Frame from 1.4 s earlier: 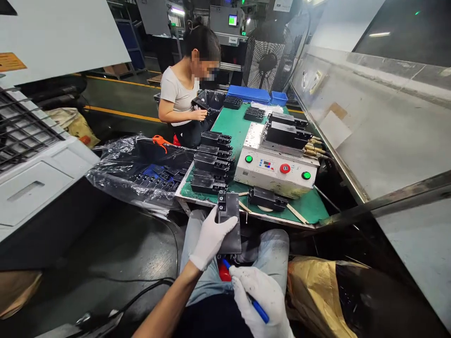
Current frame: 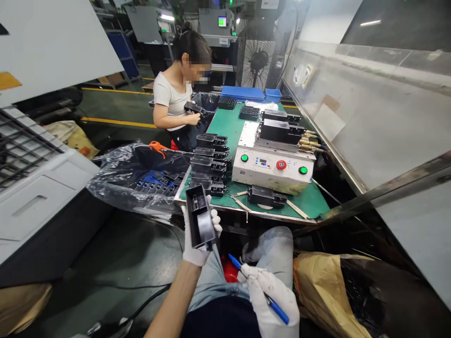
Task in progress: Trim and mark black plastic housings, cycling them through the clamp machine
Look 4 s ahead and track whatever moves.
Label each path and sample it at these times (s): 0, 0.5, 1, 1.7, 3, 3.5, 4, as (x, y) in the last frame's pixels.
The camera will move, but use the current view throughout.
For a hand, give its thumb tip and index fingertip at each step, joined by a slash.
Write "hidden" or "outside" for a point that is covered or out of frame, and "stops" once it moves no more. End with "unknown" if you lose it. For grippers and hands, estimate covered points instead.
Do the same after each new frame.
black plastic housing: (200, 216) (188, 225) (186, 226) (190, 256) (229, 121) (223, 130) (223, 130)
black plastic housing: (266, 197) (266, 197) (266, 197) (266, 197) (266, 197) (266, 197) (274, 202)
blue marker pen: (261, 291) (232, 293) (221, 293) (258, 218) hidden hidden (340, 283)
left hand: (189, 207)/(210, 202) (189, 218)/(194, 218) (184, 220)/(193, 216) (211, 249)/(225, 258) (236, 122)/(233, 118) (241, 116)/(240, 116) (288, 207)/(276, 198)
right hand: (250, 282)/(244, 273) (220, 282)/(213, 276) (212, 278)/(202, 276) (252, 210)/(245, 218) unknown

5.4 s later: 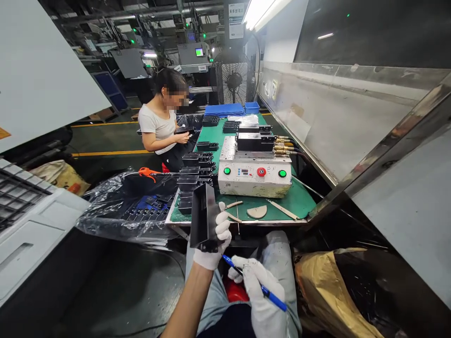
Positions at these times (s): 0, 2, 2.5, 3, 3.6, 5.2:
black plastic housing: (204, 218) hidden (233, 267) (235, 262) (230, 264) hidden
blue marker pen: (255, 284) (277, 218) (279, 223) (258, 225) (240, 243) (314, 168)
right hand: (245, 266)/(232, 261) (261, 210)/(251, 217) (260, 218)/(254, 229) (242, 220)/(239, 230) (225, 244)/(226, 251) (306, 168)/(303, 169)

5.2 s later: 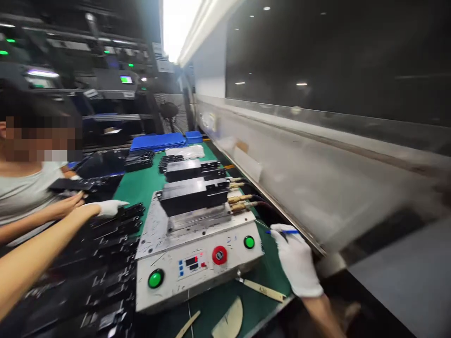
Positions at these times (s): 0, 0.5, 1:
black plastic housing: (193, 196) (193, 196) (208, 195)
blue marker pen: (285, 232) (270, 237) hidden
right hand: (276, 234)/(272, 234) (270, 236)/(266, 242) (274, 239)/(264, 230)

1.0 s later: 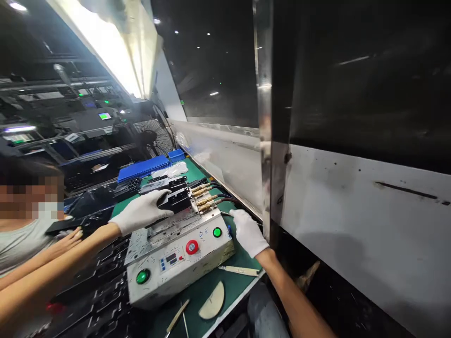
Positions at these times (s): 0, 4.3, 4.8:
black plastic housing: hidden (152, 188) (157, 196)
left hand: (171, 211)/(168, 194) (141, 192)/(142, 183) (141, 203)/(140, 189)

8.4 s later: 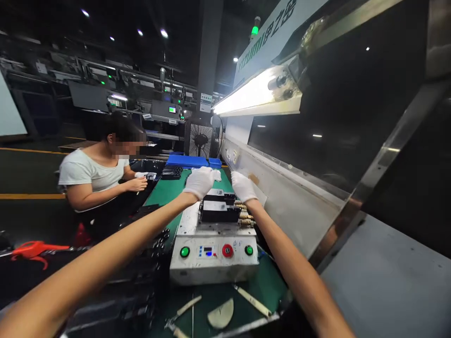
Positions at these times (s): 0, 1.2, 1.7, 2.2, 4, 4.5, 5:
thin metal rod: (193, 315) hidden (235, 271) (223, 246) hidden (245, 253) (213, 336)
cream-handled cutting pliers: (180, 319) (180, 319) (180, 319) (180, 319) (180, 319) (178, 315) outside
left hand: (215, 178)/(213, 180) outside/(188, 326) (265, 272)/(260, 280) (257, 254)/(252, 256) outside (195, 327)/outside outside

